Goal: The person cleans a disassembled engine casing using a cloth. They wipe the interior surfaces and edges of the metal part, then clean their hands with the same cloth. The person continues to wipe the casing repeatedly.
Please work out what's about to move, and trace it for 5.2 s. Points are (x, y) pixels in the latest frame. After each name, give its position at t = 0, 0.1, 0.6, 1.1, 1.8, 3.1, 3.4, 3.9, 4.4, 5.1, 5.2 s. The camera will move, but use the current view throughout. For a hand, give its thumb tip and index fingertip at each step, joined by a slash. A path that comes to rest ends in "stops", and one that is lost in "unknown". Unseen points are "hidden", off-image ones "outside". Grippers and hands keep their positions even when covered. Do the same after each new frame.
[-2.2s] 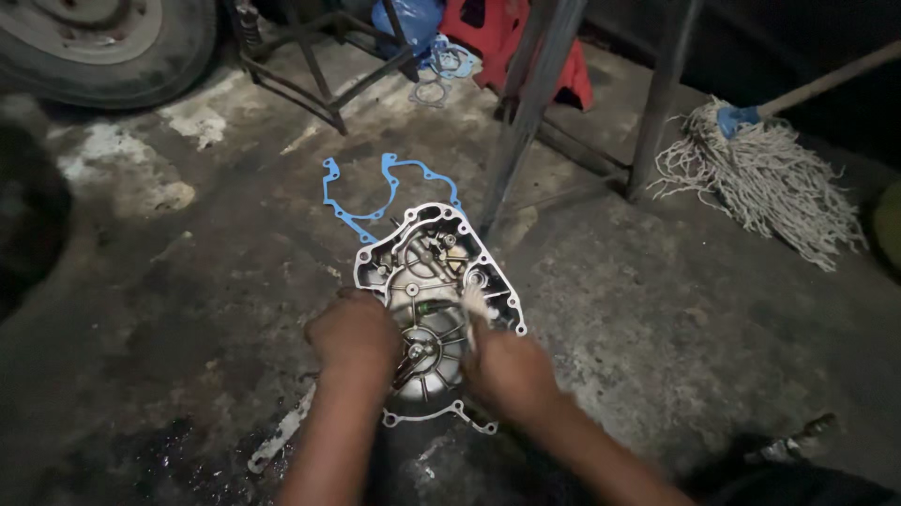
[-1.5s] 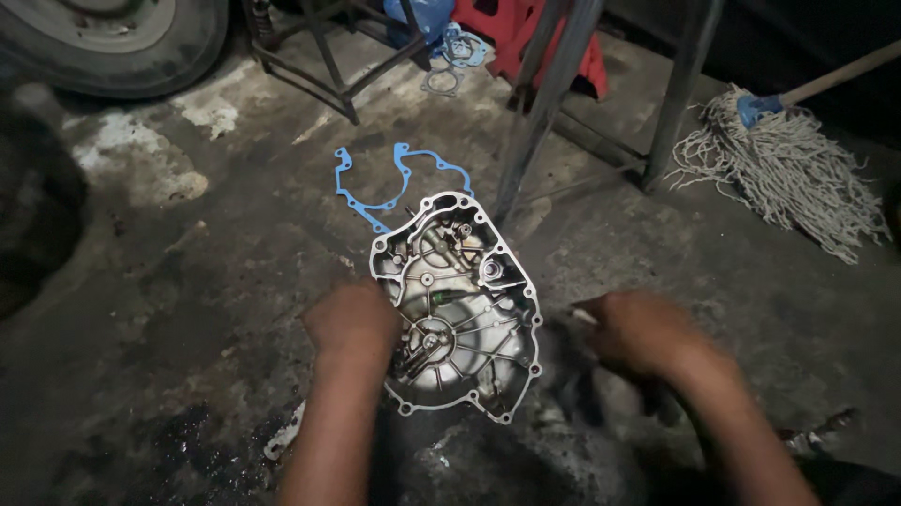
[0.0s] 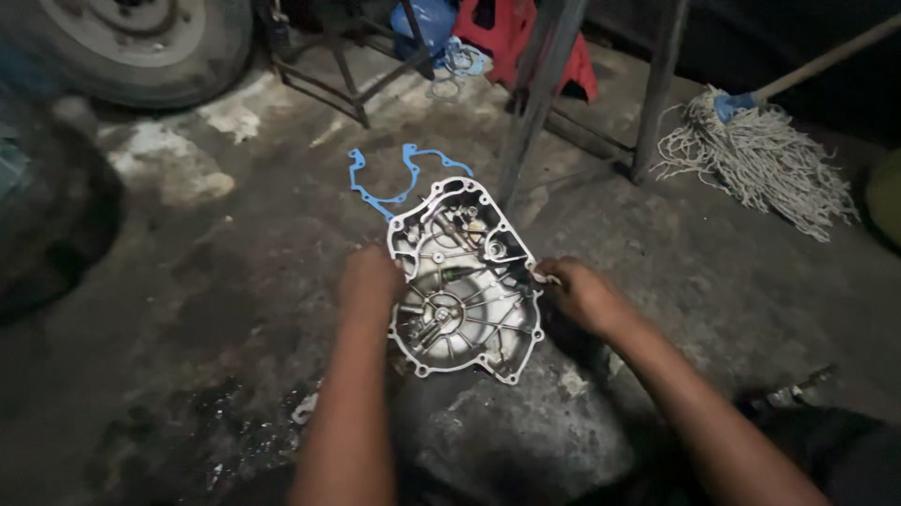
silver metal engine casing: (462, 281) (460, 283) (459, 266) (459, 265) (458, 265) (468, 280) (513, 278) stops
dirty beige-gray cloth: (563, 298) (560, 300) (544, 341) (545, 345) (544, 346) (641, 345) (667, 342) (641, 325) (617, 314) (635, 348) (638, 350)
left hand: (397, 265)/(385, 262) (397, 266)/(383, 264) (388, 243)/(387, 242) (396, 238)/(388, 238) (394, 244)/(388, 243) (498, 222)/(474, 209) (664, 343)/(651, 324) (645, 271)/(636, 281) (612, 245)/(617, 254) (618, 325)/(610, 288) (632, 340)/(628, 291)
right hand: (549, 292)/(538, 271) (544, 294)/(533, 271) (456, 350)/(428, 334) (449, 351)/(437, 342) (438, 334)/(433, 311) (665, 298)/(599, 284) (729, 279)/(669, 276) (775, 284)/(670, 292) (652, 344)/(614, 335) (681, 320)/(654, 304) (682, 322)/(653, 307)

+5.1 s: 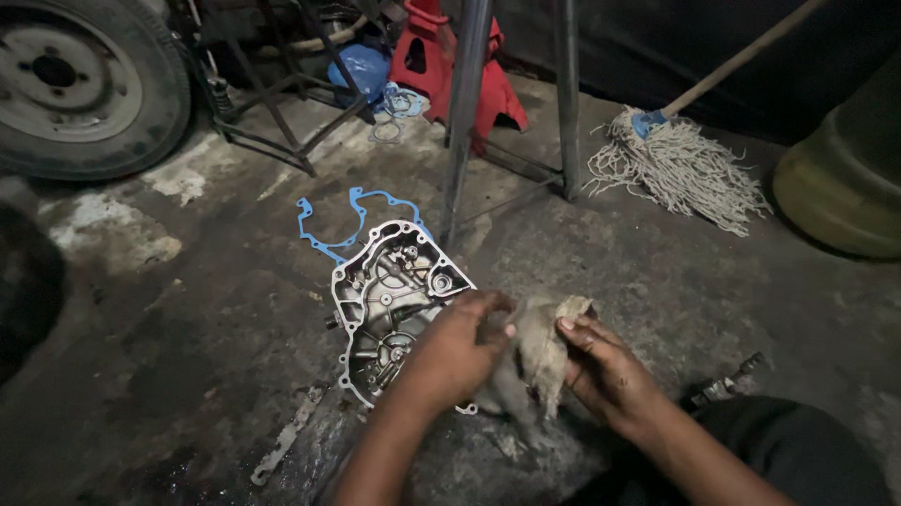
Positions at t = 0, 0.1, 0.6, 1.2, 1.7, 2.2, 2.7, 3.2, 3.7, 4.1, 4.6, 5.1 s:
dirty beige-gray cloth: (535, 354) (536, 355) (524, 352) (495, 336) (542, 345) (522, 307) (505, 328) (545, 292) (553, 336) (500, 371) (474, 379) (585, 321)
left hand: (509, 335)/(505, 308) (520, 345)/(517, 308) (513, 346)/(505, 322) (492, 318)/(479, 305) (497, 276)/(481, 246) (479, 267)/(500, 250) (432, 280)/(483, 249) (367, 254)/(466, 204) (359, 241)/(451, 181) (423, 249)/(461, 206) (402, 248)/(452, 203) (492, 251)/(532, 263)
right hand: (570, 327)/(552, 318) (569, 328)/(549, 320) (556, 339)/(539, 320) (537, 339)/(555, 303) (546, 321)/(541, 309) (519, 302)/(515, 286) (504, 343)/(490, 324) (558, 315)/(561, 290) (571, 333)/(577, 297) (532, 390)/(510, 350) (491, 415)/(480, 373) (639, 288)/(599, 285)

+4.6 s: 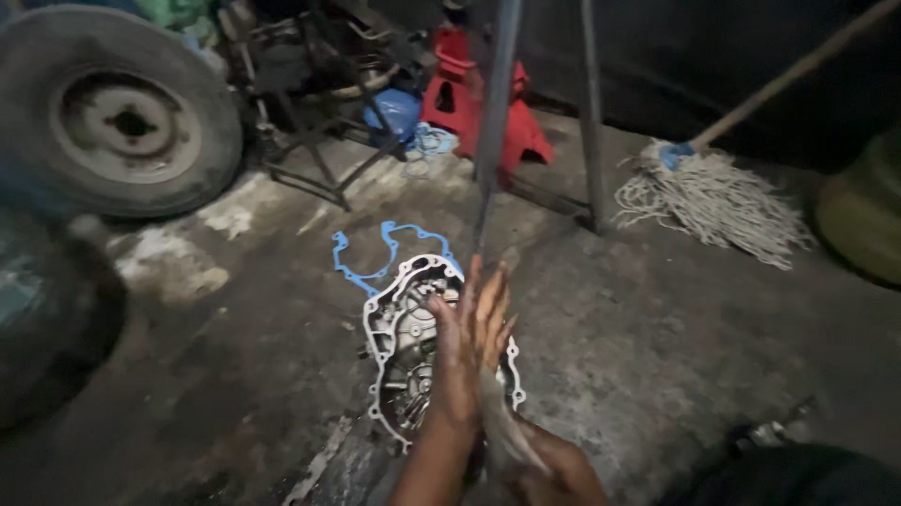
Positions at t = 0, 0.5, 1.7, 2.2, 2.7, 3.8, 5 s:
dirty beige-gray cloth: (504, 429) (618, 373) (581, 444) (564, 383) (614, 324) (541, 324) (531, 399)
left hand: (427, 299)/(478, 252) (516, 302)/(560, 310) (563, 392)/(579, 338) (547, 364)/(573, 321) (613, 366)/(614, 348) (408, 301)/(482, 261) (428, 312)/(495, 277)
right hand: (522, 469)/(510, 423) (676, 337)/(633, 333) (615, 395)/(584, 401) (562, 381)/(546, 375) (607, 311)/(597, 305) (548, 360)/(527, 336) (543, 421)/(531, 400)

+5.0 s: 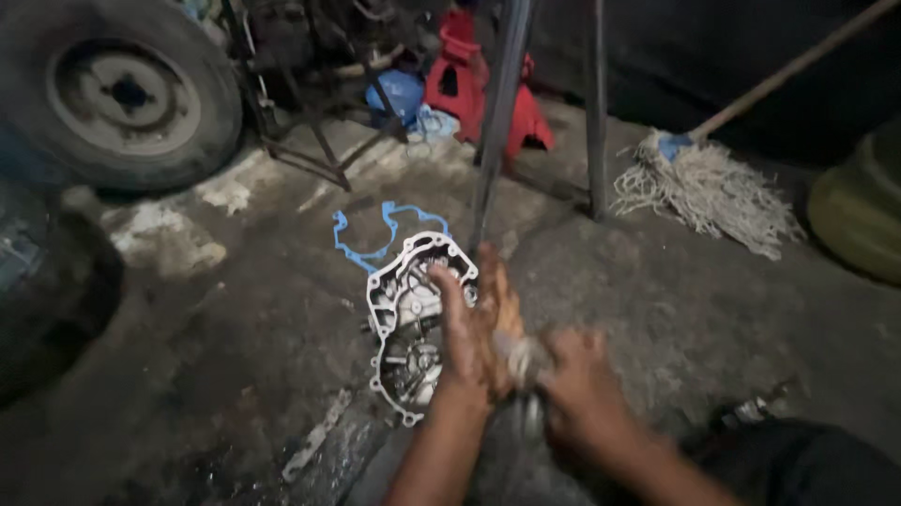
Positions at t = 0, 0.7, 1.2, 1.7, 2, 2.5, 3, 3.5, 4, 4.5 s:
dirty beige-gray cloth: (525, 368) (567, 293) (628, 300) (558, 324) (608, 349) (518, 367) (499, 412) (480, 381) (514, 390) (549, 334)
left hand: (428, 281)/(493, 251) (456, 276)/(543, 286) (602, 332)/(567, 271) (548, 357)/(555, 281) (582, 377)/(600, 275) (409, 283)/(490, 246) (373, 293)/(434, 250) (380, 287)/(432, 252) (377, 293)/(432, 257) (401, 288)/(456, 258)
right hand: (536, 390)/(525, 369) (577, 320)/(564, 298) (622, 330)/(621, 300) (582, 359)/(575, 340) (596, 346)/(604, 334) (512, 398)/(508, 382) (506, 453)/(501, 427) (486, 418)/(479, 389) (519, 401)/(518, 387) (537, 347)/(541, 323)

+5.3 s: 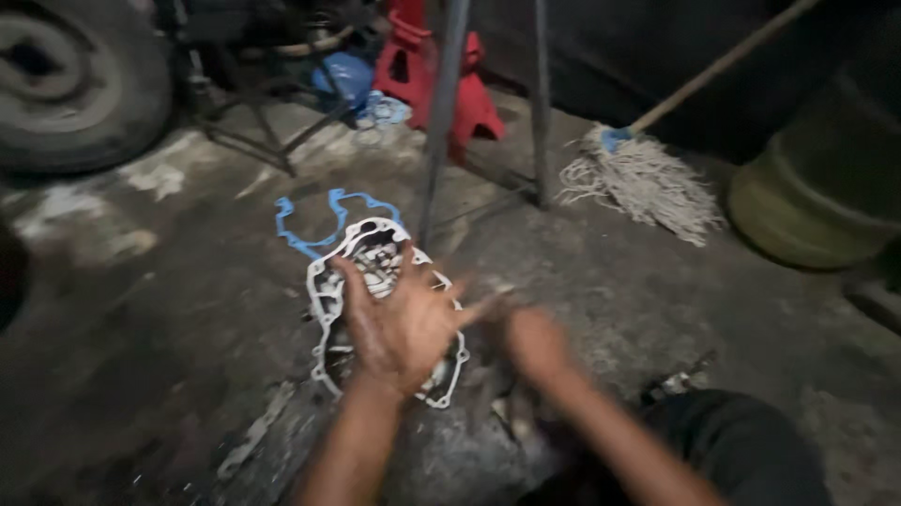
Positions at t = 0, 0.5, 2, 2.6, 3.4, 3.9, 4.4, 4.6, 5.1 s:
dirty beige-gray cloth: (510, 358) (469, 343) (606, 375) (645, 344) (600, 348) (521, 338) (513, 337) (598, 284) (600, 371)
left hand: (332, 259)/(422, 226) (366, 269)/(454, 240) (596, 436)/(568, 219) (539, 357)/(495, 166) (538, 274)/(409, 181) (523, 306)/(495, 222) (503, 323)/(517, 250) (495, 328)/(562, 269) (548, 340)/(535, 254)
right hand: (502, 334)/(506, 331) (477, 371)/(484, 361) (614, 389)/(574, 354) (616, 390)/(603, 334) (566, 357)/(574, 330) (523, 365)/(518, 330) (534, 362)/(534, 348) (591, 301)/(603, 288) (629, 304)/(608, 317)

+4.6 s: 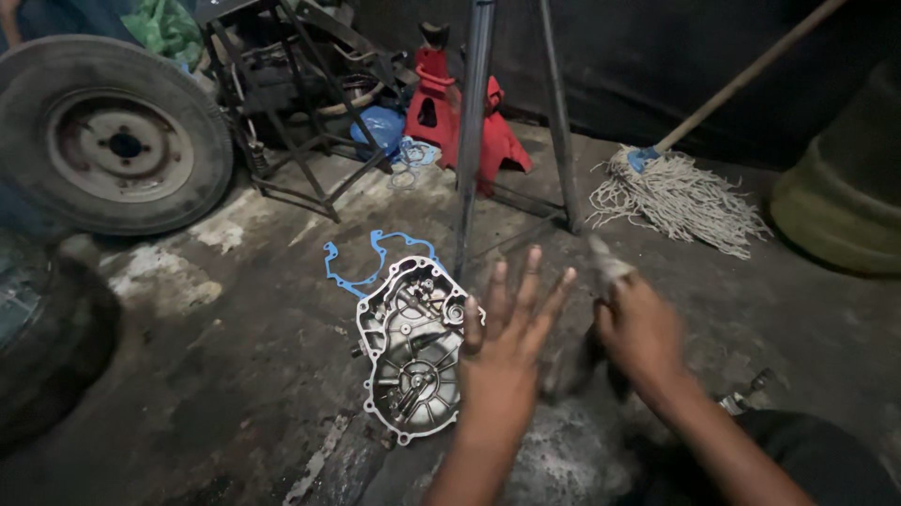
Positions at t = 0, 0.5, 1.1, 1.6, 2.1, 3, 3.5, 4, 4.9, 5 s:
dirty beige-gray cloth: (605, 288) (612, 375) (607, 332) (546, 337) (530, 352) (621, 338) (613, 346) (621, 349) (629, 343) (640, 338)
left hand: (502, 337)/(560, 276) (553, 346)/(533, 263) (560, 349)/(555, 356) (454, 262)/(469, 262) (624, 397)/(631, 357) (416, 279)/(477, 224) (502, 303)/(498, 241) (642, 350)/(562, 240) (605, 341)/(582, 279) (610, 339)/(601, 273)
right hand: (599, 305)/(611, 291) (636, 306)/(616, 320) (644, 263)/(609, 268) (628, 309)/(612, 299) (544, 370)/(537, 360) (578, 307)/(566, 285) (582, 297)/(574, 270) (575, 328)/(565, 304) (580, 309)/(550, 306) (605, 285)/(573, 293)

